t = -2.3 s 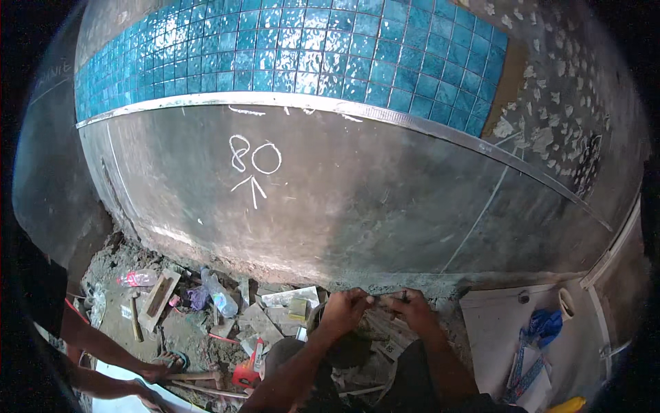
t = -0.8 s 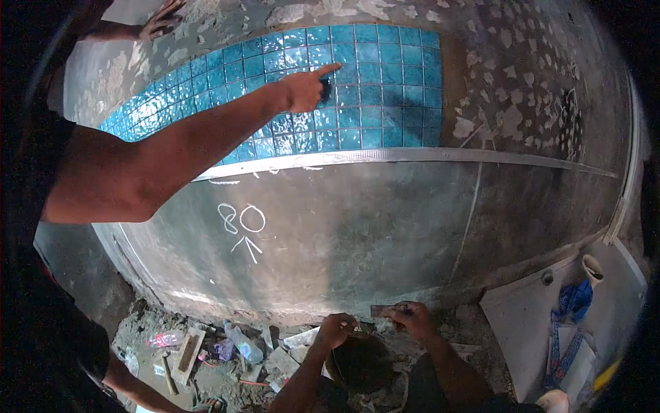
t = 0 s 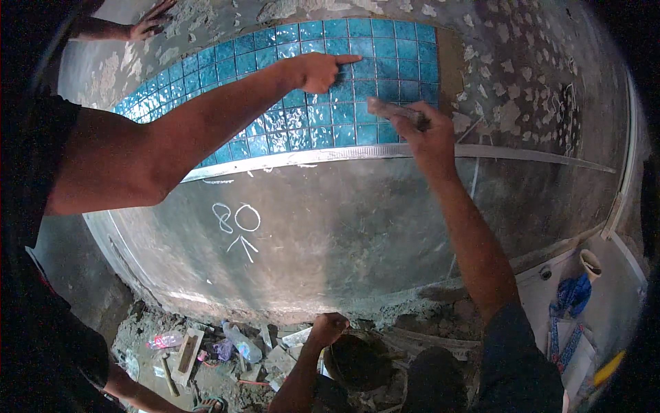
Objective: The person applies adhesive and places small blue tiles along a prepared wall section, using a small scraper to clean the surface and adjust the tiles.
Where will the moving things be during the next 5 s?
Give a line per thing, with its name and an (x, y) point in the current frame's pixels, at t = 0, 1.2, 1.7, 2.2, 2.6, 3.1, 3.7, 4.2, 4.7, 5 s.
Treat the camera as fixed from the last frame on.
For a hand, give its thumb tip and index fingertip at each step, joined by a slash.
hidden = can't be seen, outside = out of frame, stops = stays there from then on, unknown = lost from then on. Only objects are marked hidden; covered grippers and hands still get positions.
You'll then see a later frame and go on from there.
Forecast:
small metal scraper: (395, 112) (345, 57) (344, 59) (344, 59) (344, 60) (341, 59) (342, 60) (340, 60) (342, 63) (349, 59)
left hand: (346, 325)/(346, 324) (329, 74)/(313, 71) (331, 72)/(312, 74) (330, 71)/(311, 74) (330, 70)/(312, 73) (282, 32)/(278, 24) (302, 45)/(293, 23) stops
right hand: (393, 120)/(400, 119) (351, 56)/(354, 52) (348, 61)/(350, 55) (349, 62)/(353, 61) (347, 62)/(351, 62) (349, 62)/(351, 61) (349, 64)/(352, 63) (349, 64)/(351, 64) (349, 66)/(352, 66) (358, 65)/(359, 64)

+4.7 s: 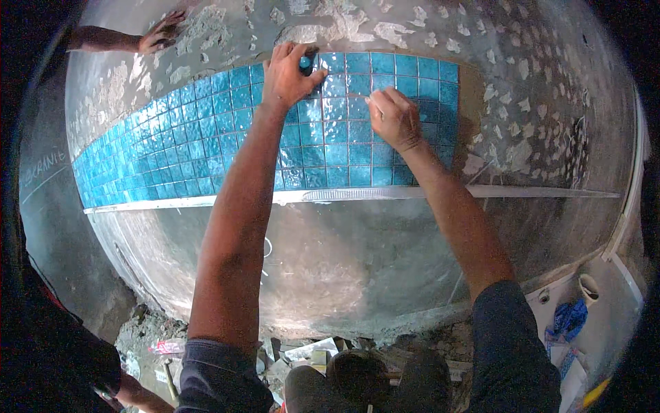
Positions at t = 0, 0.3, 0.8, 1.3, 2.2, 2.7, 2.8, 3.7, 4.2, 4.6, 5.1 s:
small metal scraper: (365, 98) (372, 96) (382, 72) (406, 77) (423, 226) (407, 349) (410, 353) (403, 358) stops
left hand: (323, 73)/(313, 50) (323, 71)/(315, 49) (324, 71)/(321, 56) (361, 79)/(357, 74) (350, 108)/(343, 84) (297, 46)/(305, 40) (295, 45)/(313, 41) (298, 54)/(304, 45) (312, 51)/(314, 51) (302, 51)/(312, 51) (292, 54)/(311, 50)
right hand: (371, 102)/(375, 102) (381, 103)/(383, 102) (387, 74)/(388, 67) (408, 80)/(410, 76) (417, 235)/(421, 236) (405, 349)/(408, 349) (407, 354)/(410, 354) (399, 357)/(405, 350) stops

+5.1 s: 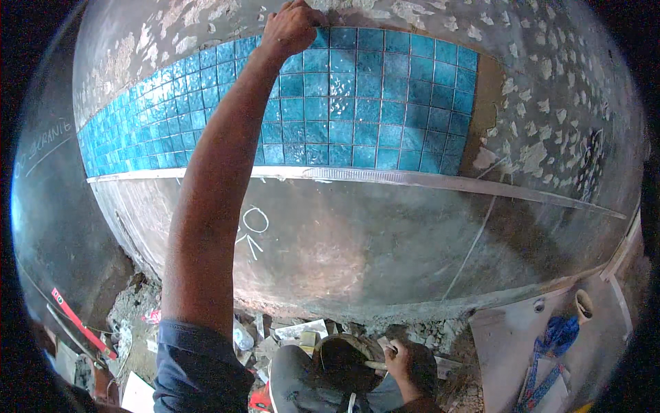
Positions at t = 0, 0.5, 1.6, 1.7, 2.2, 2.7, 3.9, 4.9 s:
small metal scraper: (388, 346) (392, 337) (386, 345) (386, 344) (393, 190) (348, 48) (346, 50) (367, 41)
left hand: (302, 27)/(322, 24) (311, 27)/(322, 24) (312, 350)/(308, 343) (313, 353)/(308, 346) (302, 177)/(295, 162) (322, 44)/(321, 23) (322, 44)/(320, 24) (331, 47)/(319, 33)
right hand: (387, 349)/(392, 344) (387, 338)/(393, 335) (384, 346)/(388, 344) (383, 344)/(388, 342) (388, 192)/(390, 188) (350, 52)/(354, 44) (349, 53)/(353, 48) (362, 45)/(370, 48)

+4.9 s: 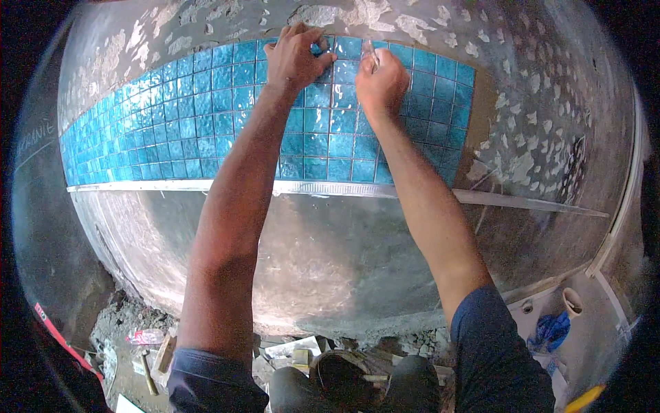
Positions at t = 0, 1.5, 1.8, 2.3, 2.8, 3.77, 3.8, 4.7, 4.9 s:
small metal scraper: (371, 54) (364, 54) (363, 55) (364, 57) (361, 59) (364, 56) (364, 57) (360, 61) (357, 62)
left hand: (333, 58)/(322, 42) (331, 59)/(319, 56) (332, 58)/(319, 48) (333, 57)/(327, 32) (324, 54)/(318, 29) (318, 77)/(318, 63) (313, 75)/(312, 61) (299, 70)/(306, 60) (299, 70)/(307, 60)

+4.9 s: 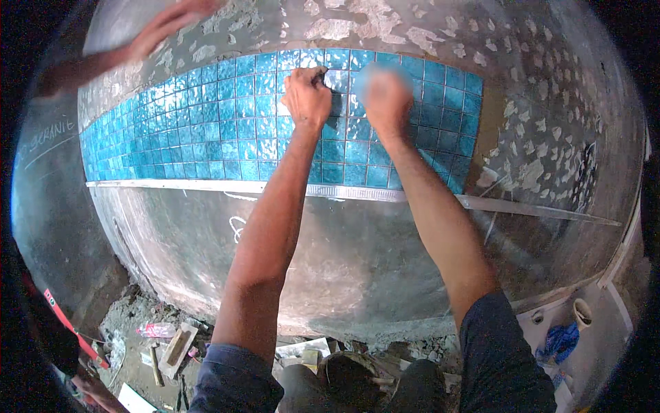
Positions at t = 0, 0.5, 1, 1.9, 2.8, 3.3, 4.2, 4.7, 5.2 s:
small metal scraper: (370, 73) (374, 73) (372, 71) (412, 63) (395, 294) (387, 367) (416, 162) (375, 92) (367, 96)
left hand: (316, 80)/(323, 71) (323, 80)/(324, 73) (324, 81)/(322, 72) (355, 67)/(345, 59) (336, 121)/(336, 111) (324, 56)/(337, 41) (374, 316)/(372, 306) (371, 360)/(368, 354) (371, 364)/(371, 357)
right hand: (373, 79)/(379, 82) (375, 82)/(381, 81) (376, 78)/(379, 71) (408, 67)/(413, 73) (394, 286)/(393, 291) (384, 368)/(386, 364) (408, 165)/(416, 168) (375, 96)/(376, 89) (366, 94)/(366, 92)

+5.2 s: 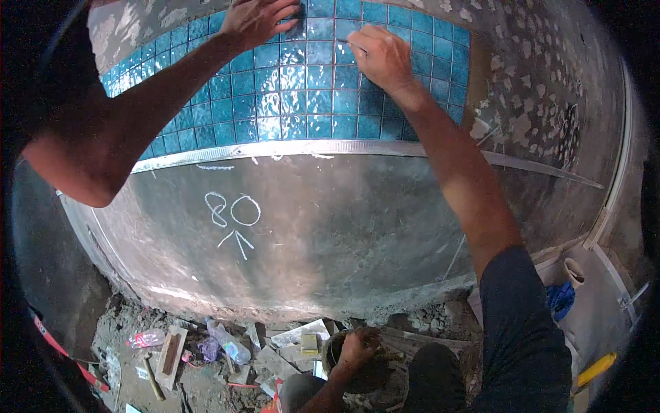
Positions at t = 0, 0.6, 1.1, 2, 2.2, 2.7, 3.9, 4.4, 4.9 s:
small metal scraper: (354, 44) (352, 40) (350, 42) (350, 41) (346, 41) (348, 40) (374, 39) (370, 43) (370, 44)
left hand: (379, 340)/(377, 332) (385, 341)/(384, 332) (386, 342)/(385, 334) (393, 342)/(390, 335) (392, 341)/(389, 334) (392, 339)/(391, 334) (352, 76)/(347, 56) (353, 68)/(344, 46) (354, 69)/(345, 42)
right hand: (353, 43)/(353, 41) (354, 40)/(350, 37) (349, 42)/(349, 40) (351, 42)/(351, 39) (348, 42)/(348, 38) (351, 41)/(350, 38) (367, 36)/(375, 46) (365, 36)/(370, 53) (365, 37)/(368, 53)

